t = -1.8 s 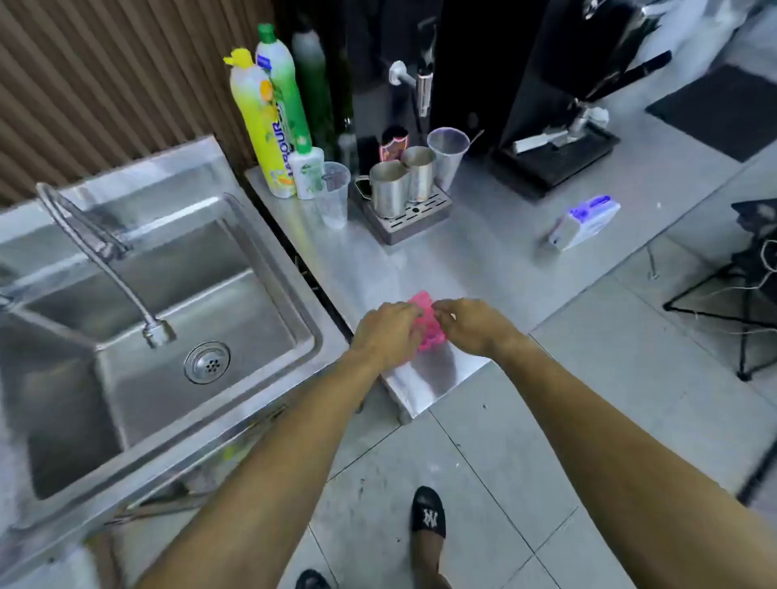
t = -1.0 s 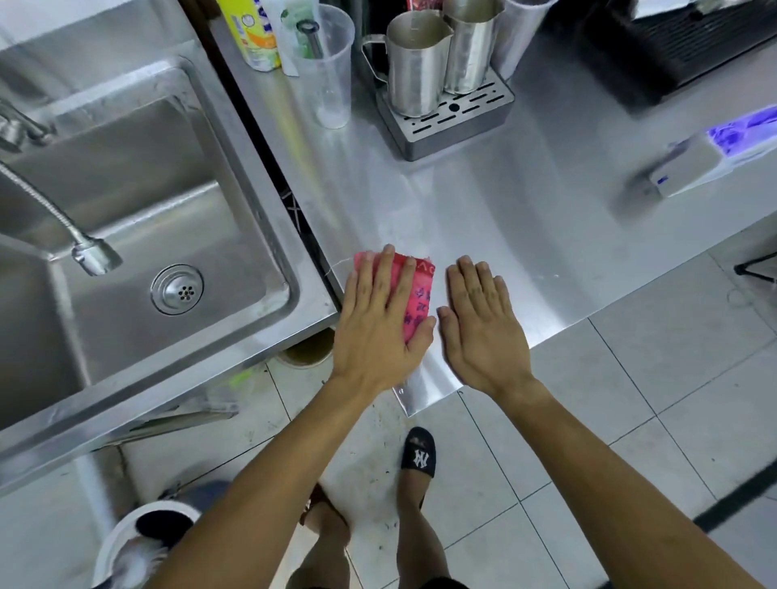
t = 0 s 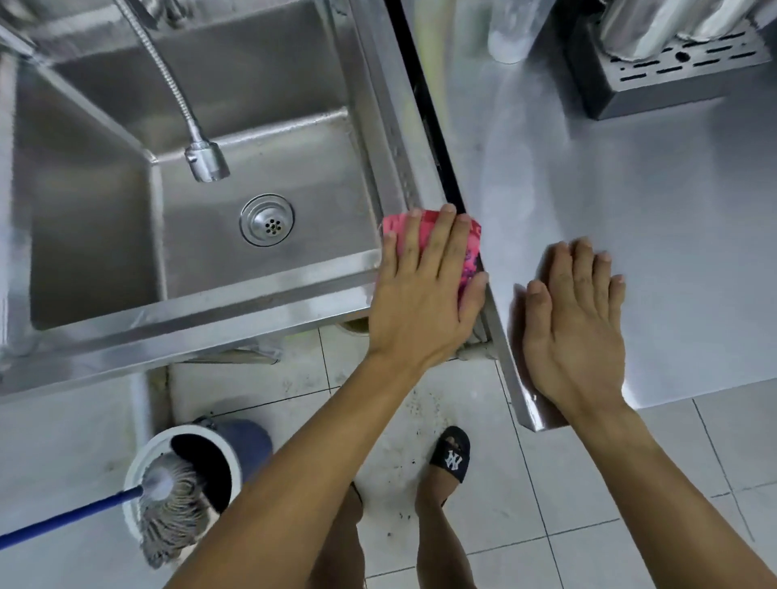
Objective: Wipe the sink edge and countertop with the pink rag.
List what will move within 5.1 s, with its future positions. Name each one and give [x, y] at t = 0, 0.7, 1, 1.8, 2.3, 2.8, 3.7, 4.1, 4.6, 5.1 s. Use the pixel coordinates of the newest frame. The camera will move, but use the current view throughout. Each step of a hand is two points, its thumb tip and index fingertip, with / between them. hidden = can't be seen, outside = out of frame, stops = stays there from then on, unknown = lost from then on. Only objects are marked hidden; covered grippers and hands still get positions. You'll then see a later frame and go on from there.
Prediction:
pink rag: [433, 247] [351, 266] [253, 281] [145, 308] [105, 321] [102, 323] [14, 356] outside outside outside
left hand: [474, 275]/[453, 222] [377, 286]/[360, 247] [293, 287]/[268, 251] [176, 306]/[161, 282] [140, 318]/[126, 290] [139, 325]/[124, 291] [5, 378]/[14, 334] outside/[6, 304] outside outside/[3, 278]
right hand: [545, 286]/[570, 245] [416, 277]/[418, 231] [352, 305]/[343, 260] [325, 305]/[318, 262] [261, 322]/[255, 280] [230, 320]/[230, 278] [167, 344]/[159, 303] [68, 367]/[74, 331] [67, 372]/[69, 332] [68, 373]/[63, 345]

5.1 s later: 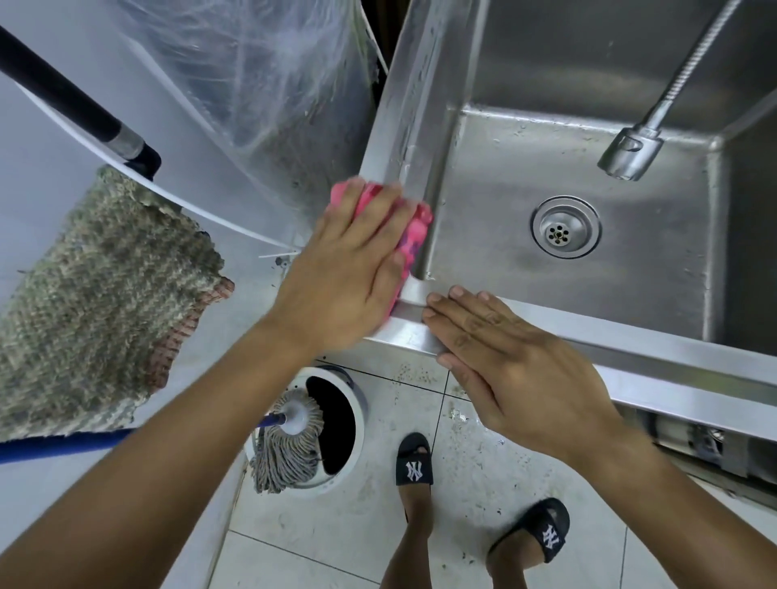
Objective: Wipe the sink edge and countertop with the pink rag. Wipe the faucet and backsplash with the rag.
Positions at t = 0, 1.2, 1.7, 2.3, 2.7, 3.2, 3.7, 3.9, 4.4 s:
pink rag: [382, 228] [418, 112] [417, 101] [405, 80] [396, 73] [415, 24] [413, 21] outside outside
left hand: [398, 247]/[403, 203] [424, 122]/[438, 79] [426, 119]/[442, 77] [415, 149]/[416, 101] [413, 208]/[408, 157] [424, 167]/[417, 131] [425, 162]/[416, 126] [426, 163]/[419, 127] [435, 115]/[424, 79]
right hand: [450, 349]/[438, 307] [387, 303]/[385, 248] [357, 271]/[368, 208] [480, 129]/[456, 115] [403, 72]/[387, 48] [412, 50]/[386, 24] [422, 29]/outside outside outside

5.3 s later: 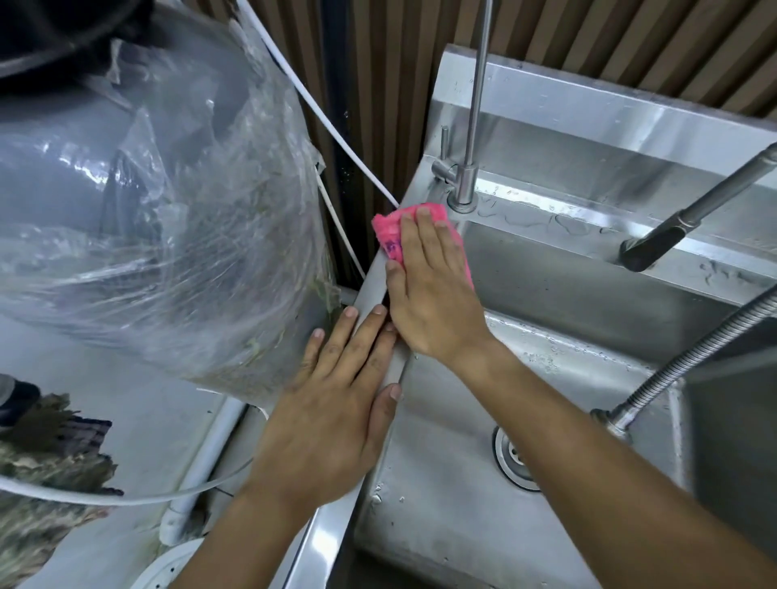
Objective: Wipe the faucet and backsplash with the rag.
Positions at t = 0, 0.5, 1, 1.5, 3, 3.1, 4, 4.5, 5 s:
pink rag: [416, 237] [390, 258] [410, 218] [605, 127] hidden [465, 105] [668, 117] [711, 123] [620, 88]
left hand: [389, 383]/[387, 328] [388, 383]/[386, 328] [392, 381]/[388, 327] [424, 304]/[418, 275] [440, 285]/[437, 243] [438, 284]/[437, 243] [438, 286]/[435, 253] [454, 246]/[450, 212] [455, 242]/[454, 206]
right hand: [392, 262]/[407, 213] [392, 283]/[390, 240] [404, 238]/[407, 191] [606, 137]/[628, 94] unknown

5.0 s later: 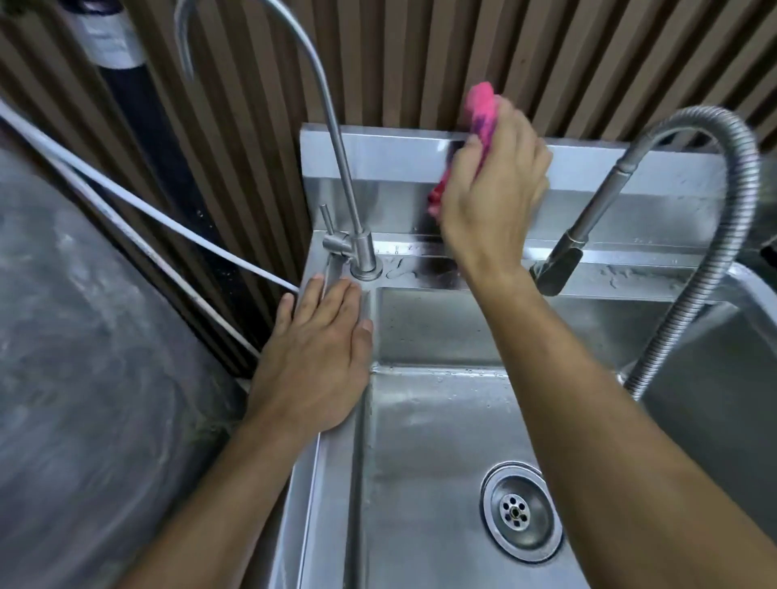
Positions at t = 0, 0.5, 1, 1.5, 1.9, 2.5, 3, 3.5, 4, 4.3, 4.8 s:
pink rag: [475, 136] [434, 249] [404, 250] [461, 180] [385, 195] [401, 205] [407, 268] [406, 272] [323, 282] [315, 251] [330, 293]
left hand: [365, 319]/[356, 277] [354, 332]/[341, 287] [353, 333]/[339, 286] [356, 332]/[342, 284] [353, 331]/[339, 284] [358, 335]/[341, 287] [356, 332]/[340, 287] [348, 363]/[334, 311] [336, 427]/[324, 362] [339, 427]/[323, 350] [336, 427]/[323, 347]
right hand: [473, 145]/[490, 105] [428, 270]/[439, 235] [371, 268]/[381, 238] [485, 181]/[483, 153] [390, 254]/[355, 219] [399, 256]/[371, 230] [409, 280]/[385, 265] [410, 279]/[395, 263] [311, 307]/[303, 288] [287, 260]/[282, 241] [330, 325]/[318, 281]

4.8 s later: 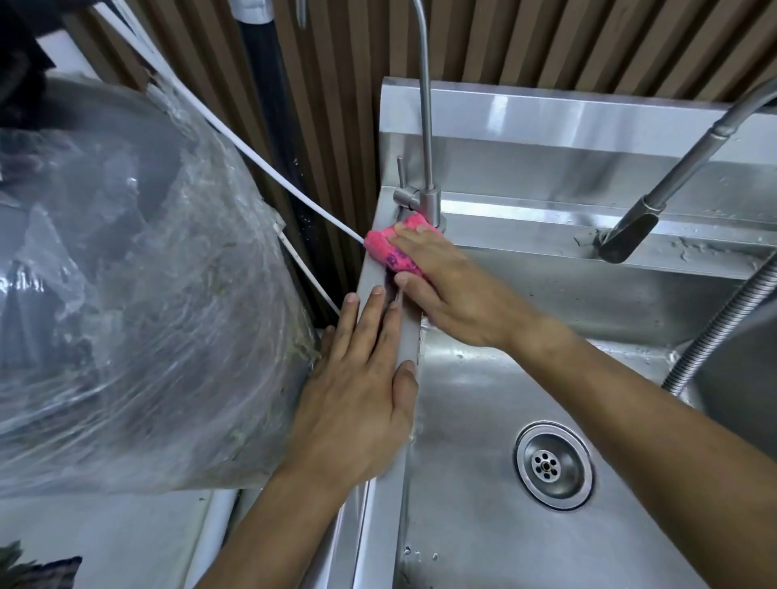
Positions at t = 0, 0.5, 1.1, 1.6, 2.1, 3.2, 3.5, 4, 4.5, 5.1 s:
pink rag: [401, 244] [445, 249] [632, 127] [556, 226] [558, 225] [516, 207] [514, 219] [542, 207] outside [771, 108]
left hand: [405, 359]/[395, 291] [411, 355]/[396, 309] [428, 261]/[409, 227] [424, 261]/[410, 220] [426, 262]/[411, 223] [426, 265]/[409, 224] [431, 264]/[411, 224] [446, 270]/[431, 235] [596, 166]/[609, 96] [572, 158]/[605, 92]
right hand: [400, 273]/[389, 233] [460, 242]/[446, 232] [605, 143]/[664, 102] [529, 240]/[551, 204] [534, 229]/[565, 202] [473, 222]/[524, 184] [475, 225]/[510, 197] [536, 206]/[546, 194] outside [735, 118]/outside

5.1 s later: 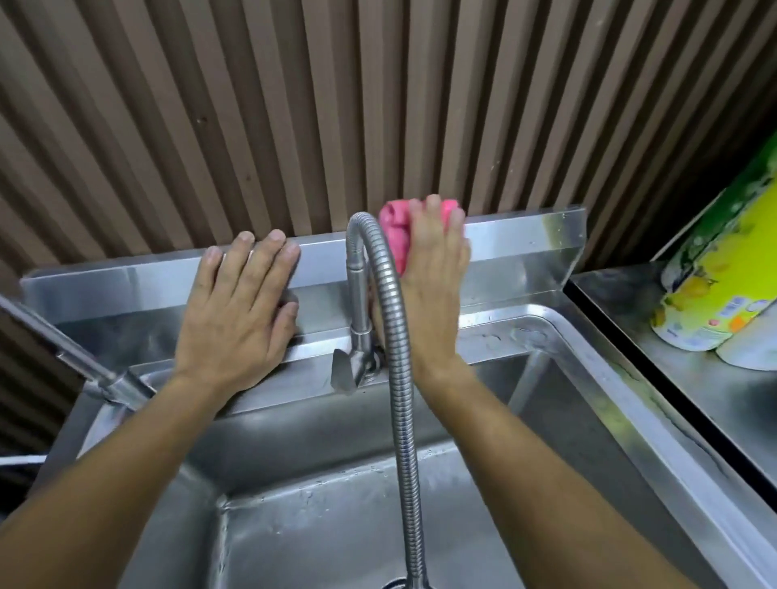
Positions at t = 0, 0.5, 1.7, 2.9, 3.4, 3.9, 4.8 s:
pink rag: [415, 228] [449, 226] [441, 273] [577, 233] [416, 304] [392, 338] [472, 320]
left hand: [286, 298]/[282, 239] [286, 296]/[280, 238] [284, 301]/[281, 242] [307, 337]/[283, 247] [275, 351]/[272, 282] [284, 412]/[274, 350] [290, 423]/[273, 352]
right hand: [391, 242]/[419, 199] [419, 238]/[461, 201] [443, 308]/[404, 285] [584, 230]/[609, 259] [423, 321]/[409, 280] [400, 363]/[374, 351] [465, 334]/[477, 311]

